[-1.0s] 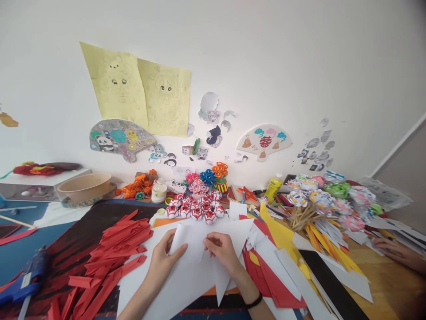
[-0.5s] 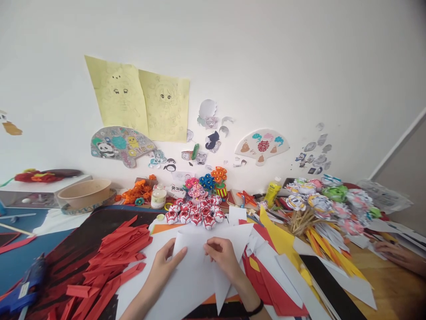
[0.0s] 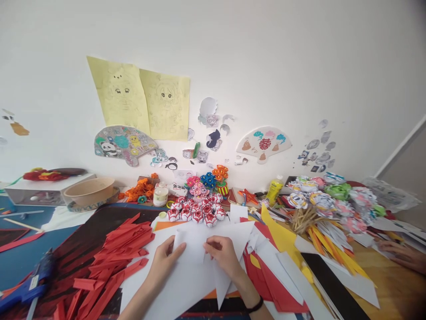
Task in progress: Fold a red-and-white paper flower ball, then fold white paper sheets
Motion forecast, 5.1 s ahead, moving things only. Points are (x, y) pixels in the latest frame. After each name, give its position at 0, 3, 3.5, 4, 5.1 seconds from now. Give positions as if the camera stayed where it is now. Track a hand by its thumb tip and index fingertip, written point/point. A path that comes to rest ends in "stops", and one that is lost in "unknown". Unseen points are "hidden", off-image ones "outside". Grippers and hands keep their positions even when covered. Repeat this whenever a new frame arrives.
creased white paper sheet: (192, 247) (214, 257) (215, 250) (206, 230) (198, 259)
narrow white paper offcut: hidden (274, 281) (277, 277) (269, 268) (271, 272)
left hand: (187, 243)/(189, 240) (216, 291)/(219, 282) (196, 275)/(204, 279) (184, 249)/(186, 247) (177, 297)/(182, 300)

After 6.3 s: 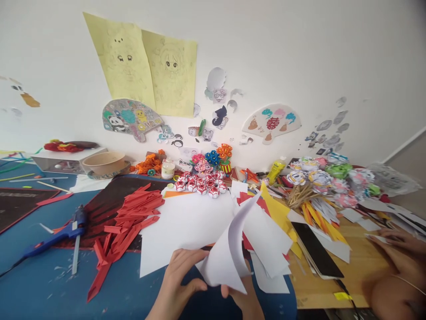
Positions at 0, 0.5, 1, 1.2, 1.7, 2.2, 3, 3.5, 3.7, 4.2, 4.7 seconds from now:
creased white paper sheet: (226, 253) (216, 272) (205, 293) (212, 292) (211, 279) (190, 248) (196, 230) (200, 233) stops

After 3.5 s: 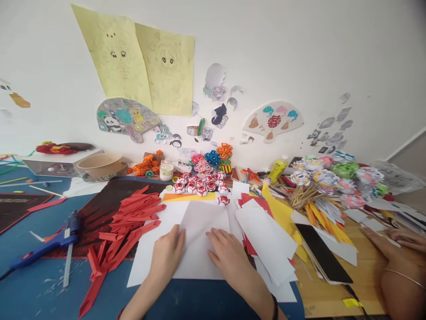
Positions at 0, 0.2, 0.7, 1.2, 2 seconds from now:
left hand: (182, 231)/(181, 237) (180, 227)/(177, 234) (192, 230)/(199, 217) (196, 214)/(198, 207) (195, 215)/(197, 205)
right hand: (212, 246)/(206, 233) (214, 235)/(209, 222) (208, 224)/(202, 213) (209, 219)/(204, 208) (217, 203)/(212, 193)

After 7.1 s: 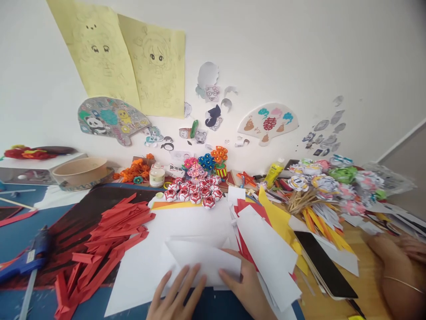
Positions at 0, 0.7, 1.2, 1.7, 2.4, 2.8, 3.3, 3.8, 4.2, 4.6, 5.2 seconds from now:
creased white paper sheet: (202, 263) (201, 259) (201, 257) (200, 257) (201, 259) (204, 262) (206, 270) stops
left hand: (197, 296)/(209, 280) (199, 286)/(211, 268) (196, 283)/(209, 267) (196, 281)/(209, 266) (211, 247)/(208, 238) (208, 242)/(210, 241) (210, 247)/(213, 246) stops
right hand: (222, 269)/(221, 250) (224, 261)/(230, 237) (225, 258)/(229, 239) (223, 261)/(220, 244) (226, 261)/(219, 244) (234, 254)/(235, 237) (234, 257)/(232, 263) (236, 255)/(232, 258) (235, 257)/(232, 262) stops

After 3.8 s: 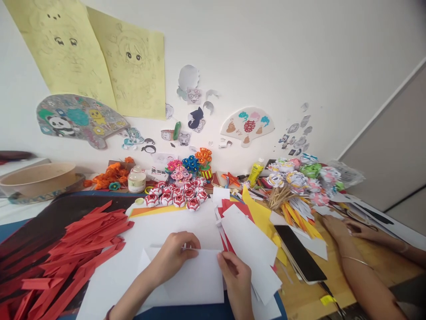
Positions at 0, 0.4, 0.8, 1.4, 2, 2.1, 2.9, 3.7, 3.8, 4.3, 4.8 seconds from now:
creased white paper sheet: (191, 276) (191, 277) (190, 277) (190, 278) (186, 276) (185, 275) (184, 271) (182, 269) (182, 269) (181, 271) (180, 272)
left hand: (194, 251)/(198, 251) (194, 250)/(198, 252) (194, 250)/(198, 252) (193, 250)/(198, 252) (180, 245)/(179, 249) (176, 244)/(173, 250) (166, 239)/(159, 246) (163, 235)/(157, 243) stops
right hand: (219, 255)/(216, 259) (218, 257)/(216, 264) (218, 257)/(215, 264) (216, 258)/(215, 262) (221, 257)/(220, 262) (221, 258)/(220, 261) (223, 256)/(221, 260) (222, 255)/(220, 260) (221, 254)/(220, 260) (221, 256)/(219, 264) (220, 257)/(222, 269)

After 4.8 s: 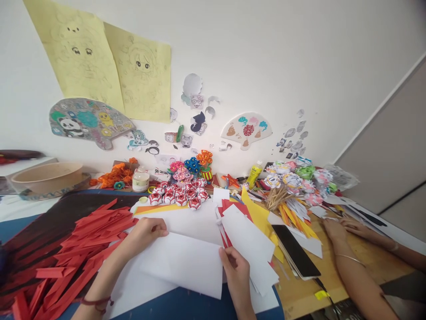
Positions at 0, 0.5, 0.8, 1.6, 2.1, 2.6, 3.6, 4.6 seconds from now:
creased white paper sheet: (184, 263) (185, 260) (183, 260) (188, 261) (188, 260) (188, 259) (186, 257) (180, 234)
left hand: (168, 230)/(162, 236) (164, 226)/(163, 233) (164, 226)/(163, 233) (167, 227)/(164, 233) (168, 226)/(166, 231) (167, 227)/(165, 232) (166, 226)/(166, 230) (163, 218)/(162, 219)
right hand: (221, 249)/(222, 261) (220, 249)/(220, 259) (219, 252)/(220, 261) (224, 256)/(223, 262) (226, 256)/(224, 260) (224, 252)/(223, 261) (222, 244)/(220, 247) (212, 229)/(206, 220)

